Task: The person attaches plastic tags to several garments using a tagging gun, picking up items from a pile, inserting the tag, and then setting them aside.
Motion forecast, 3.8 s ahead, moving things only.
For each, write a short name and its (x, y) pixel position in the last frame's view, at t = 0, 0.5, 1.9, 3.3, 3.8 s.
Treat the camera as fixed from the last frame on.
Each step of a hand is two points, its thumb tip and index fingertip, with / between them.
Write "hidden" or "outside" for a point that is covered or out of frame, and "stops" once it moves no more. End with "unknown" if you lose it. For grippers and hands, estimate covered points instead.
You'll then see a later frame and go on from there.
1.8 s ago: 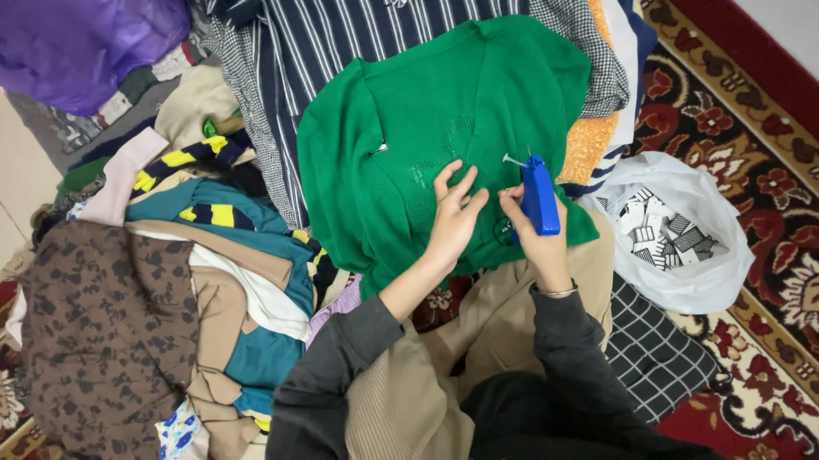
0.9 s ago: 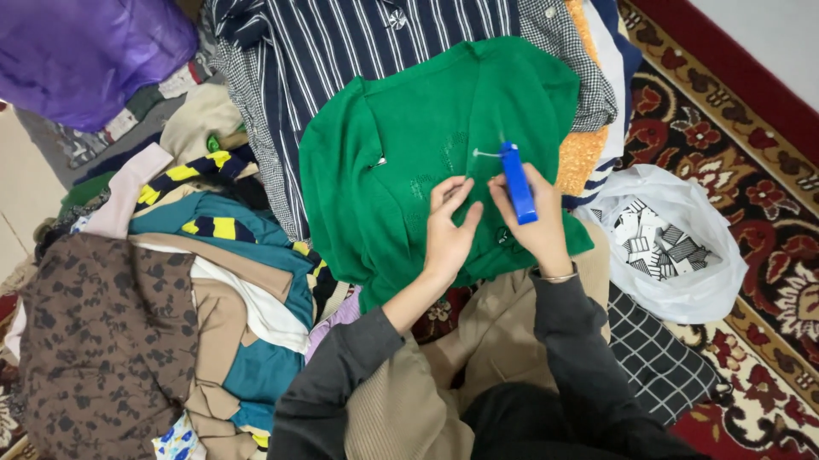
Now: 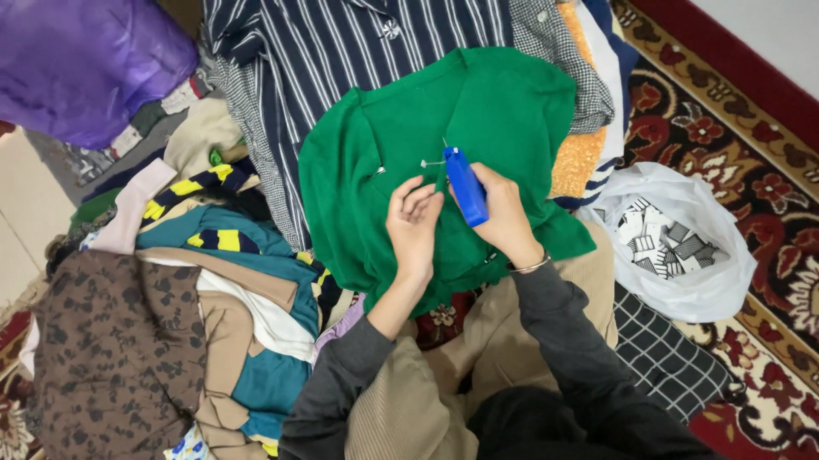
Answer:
blue tagging gun: (465, 187) (459, 188) (451, 195) (474, 183) (482, 183)
left hand: (441, 195)/(417, 175) (442, 197)/(418, 175) (438, 197)/(401, 173) (448, 203)/(446, 191) (449, 203)/(449, 193)

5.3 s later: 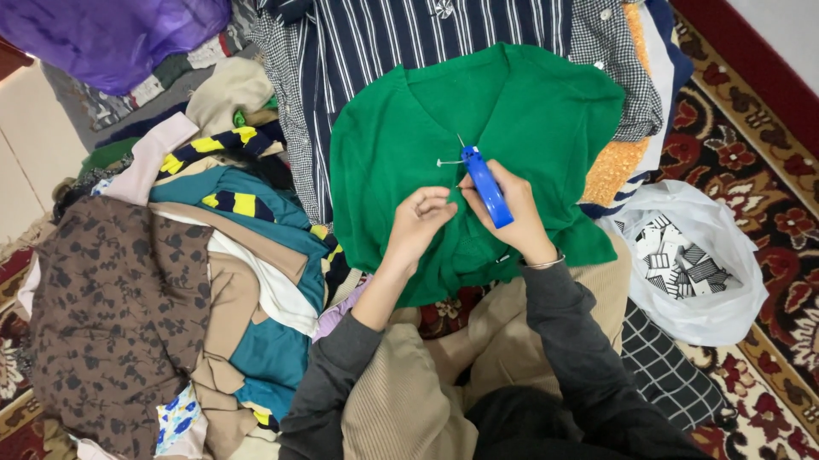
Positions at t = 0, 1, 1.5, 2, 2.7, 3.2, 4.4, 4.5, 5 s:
blue tagging gun: (486, 188) (479, 196) (478, 195) (476, 197) (475, 198) (484, 198) (478, 207) stops
right hand: (462, 192)/(465, 184) (461, 196)/(471, 190) (465, 203)/(475, 191) (471, 202)/(475, 191) (463, 204)/(472, 193) (465, 193)/(466, 192) (454, 206)/(457, 190) stops

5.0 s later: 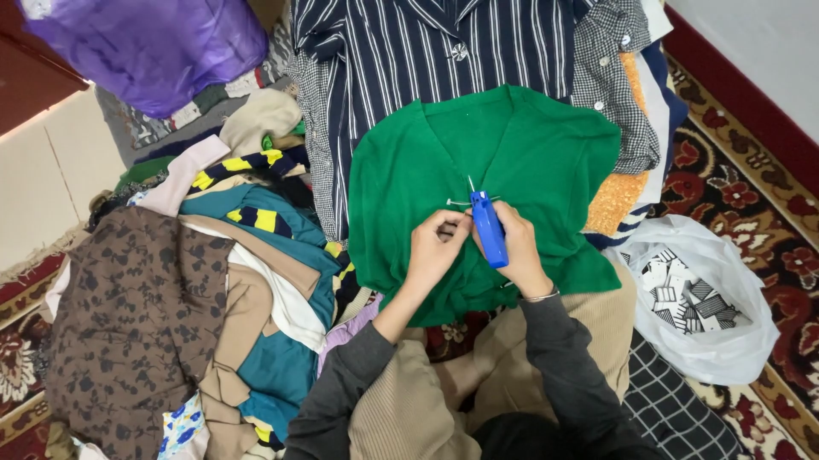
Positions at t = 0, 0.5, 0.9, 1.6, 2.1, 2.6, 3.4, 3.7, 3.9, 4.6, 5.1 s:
right hand: (470, 225)/(476, 218) (472, 230)/(485, 224) (472, 234)/(481, 228) (479, 229)/(484, 227) (477, 225)/(490, 225) (478, 221)/(490, 224) (480, 221)/(493, 226) (478, 228)/(491, 227) (480, 227)/(491, 227) (477, 227)/(492, 228) (480, 224)/(490, 220)

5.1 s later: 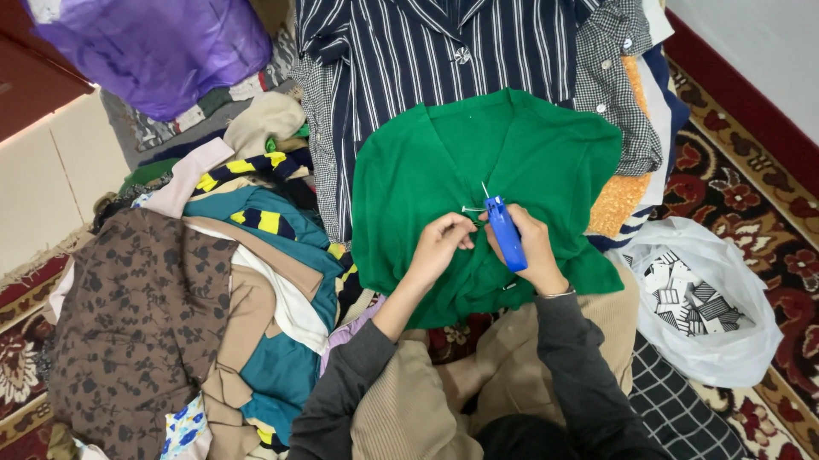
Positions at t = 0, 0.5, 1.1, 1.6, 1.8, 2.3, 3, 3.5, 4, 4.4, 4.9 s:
blue tagging gun: (504, 234) (507, 237) (499, 239) (500, 237) (503, 239) (500, 240) (506, 230) (587, 187) (564, 187) stops
left hand: (469, 224)/(475, 227) (475, 229)/(479, 231) (471, 226)/(475, 228) (470, 227)/(475, 230) (471, 228)/(476, 230) (470, 230)/(476, 231) (472, 227)/(469, 238) (440, 177)/(443, 170) (426, 179)/(462, 141) (415, 184)/(419, 182) (444, 169)/(413, 165)
right hand: (482, 227)/(491, 223) (482, 225)/(490, 224) (480, 226)/(494, 230) (480, 227)/(493, 228) (480, 229)/(494, 228) (481, 230)/(495, 230) (483, 226)/(493, 222) (553, 183)/(564, 177) (529, 189)/(536, 179) (533, 189)/(540, 180) (526, 191)/(533, 184)

